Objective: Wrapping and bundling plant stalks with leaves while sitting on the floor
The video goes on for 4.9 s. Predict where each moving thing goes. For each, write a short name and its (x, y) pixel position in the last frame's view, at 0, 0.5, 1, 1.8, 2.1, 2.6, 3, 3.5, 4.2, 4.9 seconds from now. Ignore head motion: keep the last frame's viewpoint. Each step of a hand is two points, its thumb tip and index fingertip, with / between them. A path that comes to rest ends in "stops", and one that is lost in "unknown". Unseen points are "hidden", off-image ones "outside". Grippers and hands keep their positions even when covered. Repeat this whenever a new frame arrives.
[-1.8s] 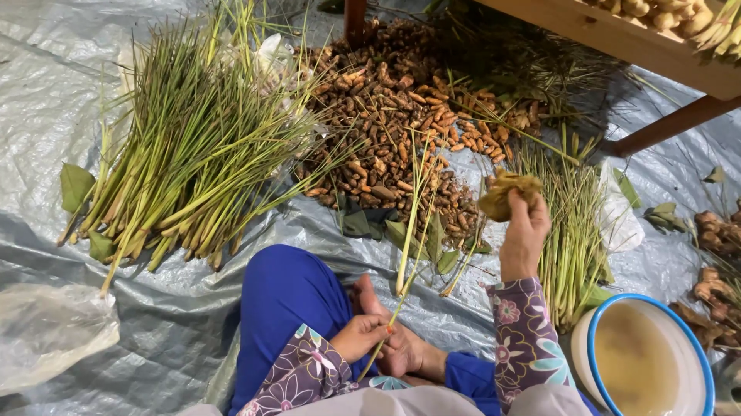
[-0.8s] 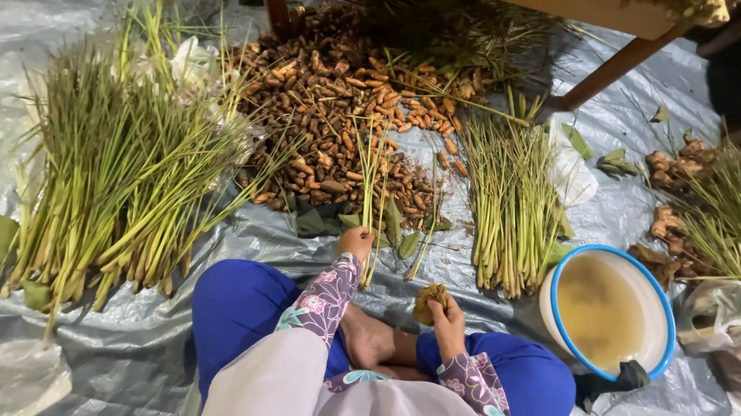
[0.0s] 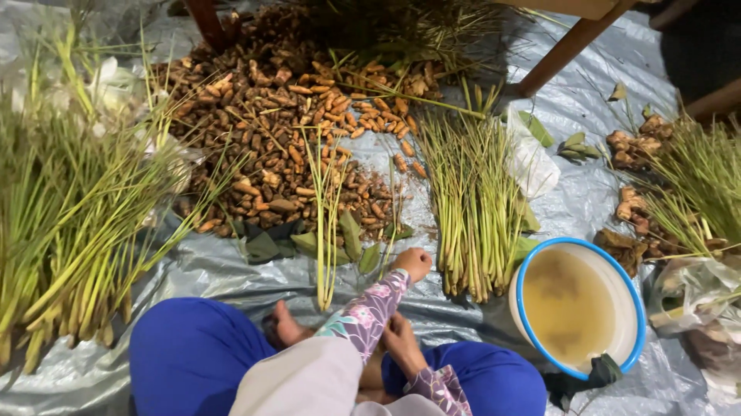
crumpled yellow-brown leaf wad: hidden hidden hidden (376, 318) (330, 334) (312, 329) (313, 329) (322, 316) (311, 323) (322, 320)
lemongrass stalk: hidden hidden (444, 205) (341, 254) (335, 260) (333, 249) (334, 255) (339, 277) (330, 270) (333, 291)
left hand: (427, 259)/(427, 266) (451, 244)/(449, 247) (446, 251)/(444, 255) (331, 325)/(333, 312) (328, 329)/(327, 320) (320, 339)/(321, 330) (320, 351)/(324, 342) (330, 363)/(327, 358) (323, 340)/(324, 343) (328, 367)/(332, 364)
right hand: (376, 324)/(376, 317) (370, 376)/(368, 367) (374, 369)/(371, 364) (385, 312)/(374, 306) (330, 335)/(332, 318) (315, 326)/(310, 318) (323, 315)/(316, 312) (328, 302)/(322, 297) (316, 316)/(311, 307) (324, 307)/(319, 302)

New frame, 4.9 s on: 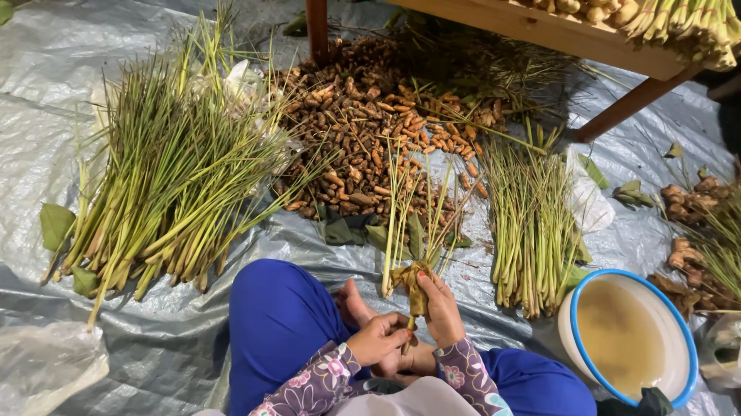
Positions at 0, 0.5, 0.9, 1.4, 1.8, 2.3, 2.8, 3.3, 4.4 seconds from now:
lemongrass stalk: (425, 265) (419, 271) (416, 279) (413, 286) (412, 287) (410, 289) (412, 292) (414, 290) (408, 285)
left hand: (412, 330)/(414, 329) (413, 322)/(416, 318) (411, 326)/(414, 324) (409, 315)/(414, 309) (408, 319)/(413, 314) (405, 320)/(412, 314) (405, 329)/(410, 322) (403, 329)/(408, 323) (404, 307)/(410, 306)
right hand: (419, 275)/(411, 272) (417, 275)/(410, 277) (417, 273)/(410, 272) (413, 274)/(407, 279) (415, 272)/(409, 273) (415, 268)/(410, 268) (422, 263)/(416, 262) (425, 259)/(421, 259) (415, 265)/(411, 261)

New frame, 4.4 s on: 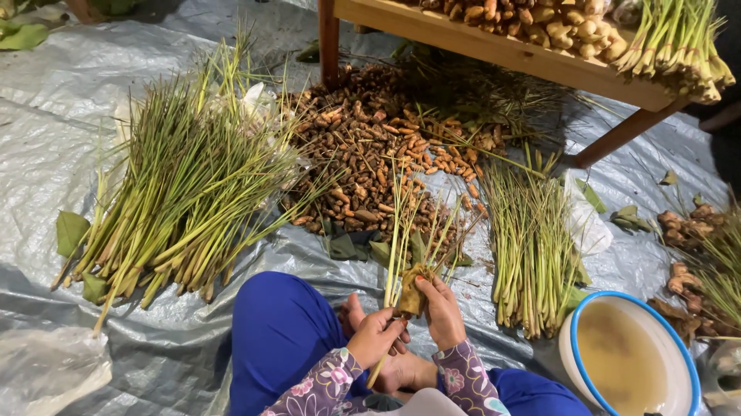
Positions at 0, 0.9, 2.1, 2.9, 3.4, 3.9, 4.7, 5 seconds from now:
crumpled yellow-brown leaf wad: (413, 291) (421, 278) (427, 262) (432, 256) (435, 251) (439, 248) (444, 241) (479, 229)
lemongrass stalk: (410, 298) (411, 303) (402, 316) (399, 317) (398, 316) (398, 315) (393, 316) (387, 305)
left hand: (405, 320)/(411, 320) (399, 331)/(407, 330) (384, 351)/(393, 348) (374, 359)/(384, 356) (371, 360)/(381, 354) (370, 359)/(379, 355) (368, 357)/(377, 354) (365, 347)/(375, 341)
right hand: (417, 279)/(414, 275) (427, 266)/(424, 264) (437, 256)/(434, 254) (440, 249)/(436, 247) (444, 244)/(440, 242) (448, 240)/(443, 239) (456, 234)/(451, 234) (496, 226)/(490, 216)

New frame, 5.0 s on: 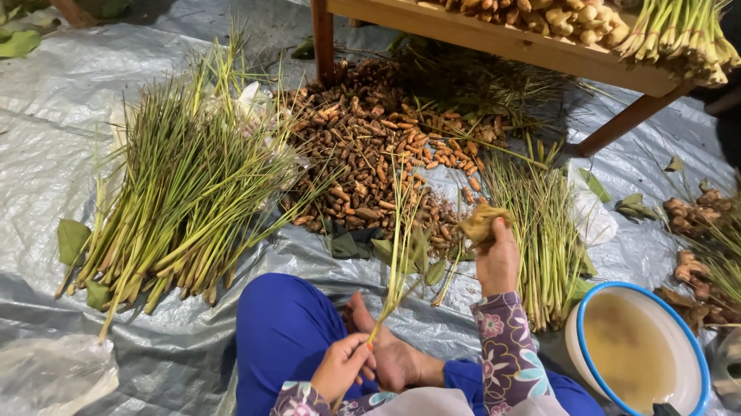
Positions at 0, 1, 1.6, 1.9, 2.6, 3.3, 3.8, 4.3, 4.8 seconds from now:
crumpled yellow-brown leaf wad: (482, 224) (400, 297) (403, 292) (411, 291) (423, 278) (433, 262) (441, 252) (444, 242) (448, 235)
lemongrass stalk: (390, 304) (404, 287) (411, 281) (415, 284) (415, 300) (411, 308) (408, 310) stops
left hand: (370, 347)/(379, 341) (399, 301)/(408, 296) (400, 310)/(405, 310) (404, 312)/(407, 315) (400, 324)/(405, 331) (393, 337)/(398, 344) (388, 341)/(394, 349) stops
right hand: (499, 221)/(493, 210) (406, 293)/(400, 283) (408, 283)/(403, 277) (417, 279)/(416, 277) (430, 266)/(429, 263) (442, 252)/(443, 251) (450, 242)/(448, 242) (455, 232)/(452, 230) (458, 225)/(457, 222)

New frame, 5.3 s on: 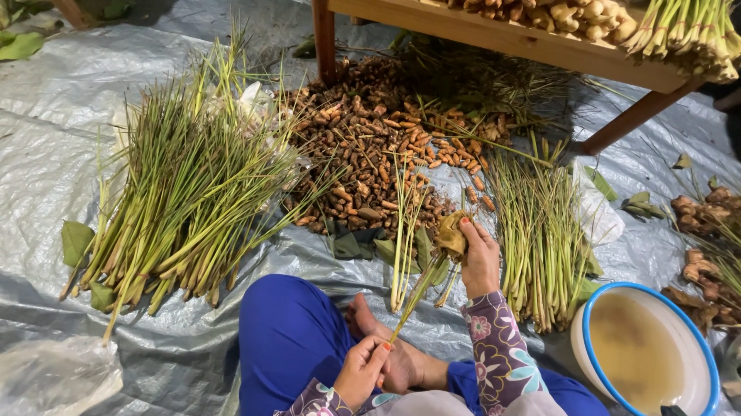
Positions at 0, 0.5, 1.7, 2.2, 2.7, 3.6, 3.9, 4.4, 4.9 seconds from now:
crumpled yellow-brown leaf wad: (452, 233) (454, 232) (414, 300) (424, 288) (405, 302) (430, 289) (409, 302) (420, 298) (429, 292)
lemongrass stalk: (408, 313) (406, 313) (404, 263) (438, 265) (441, 237) (443, 243) (441, 233) (438, 257) (444, 268)
left hand: (387, 344)/(393, 352) (385, 344)/(391, 351) (400, 295)/(403, 284) (404, 321)/(411, 318) (405, 322)/(407, 325) (417, 330)/(419, 331) (408, 319)/(405, 320) (419, 336)/(418, 334) (426, 352)/(424, 350)
right hand: (462, 223)/(461, 220) (465, 220)/(463, 218) (429, 289)/(411, 289) (432, 277)/(426, 282) (408, 304)/(401, 299) (445, 281)/(425, 283) (413, 303)/(407, 295) (423, 287)/(417, 291) (436, 279)/(427, 283)

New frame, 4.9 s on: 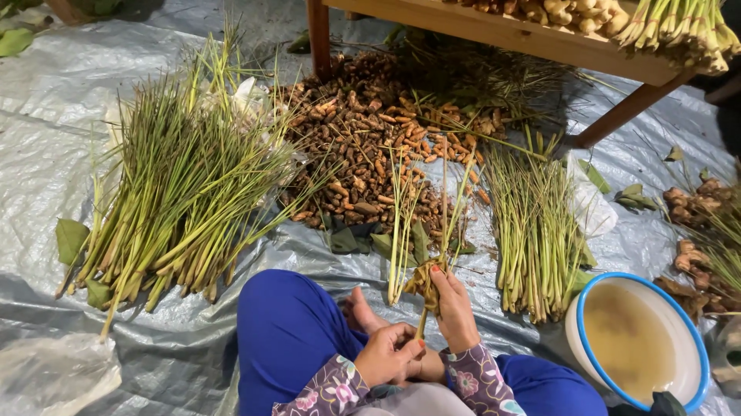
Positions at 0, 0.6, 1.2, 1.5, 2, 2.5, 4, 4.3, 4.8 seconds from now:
crumpled yellow-brown leaf wad: (426, 283) (418, 292) (419, 287) (419, 286) (417, 290) (422, 289) (440, 268) (444, 262) (453, 251)
lemongrass stalk: (440, 260) (428, 274) (426, 278) (424, 280) (421, 283) (419, 288) (419, 295) (418, 296) (414, 300)
left hand: (423, 342)/(422, 340) (415, 328)/(421, 326) (411, 330)/(418, 329) (411, 330)/(416, 327) (410, 329)/(412, 331) (406, 327)/(408, 330) (399, 348)/(402, 351) (393, 349)/(397, 357) (391, 349)/(396, 349)
right hand: (432, 271)/(423, 275) (423, 275)/(417, 279) (426, 274)/(421, 274) (428, 273)/(422, 272) (425, 276)/(428, 277) (430, 272)/(431, 269) (447, 249)/(449, 247) (453, 242)/(454, 241) (461, 233)/(461, 231)

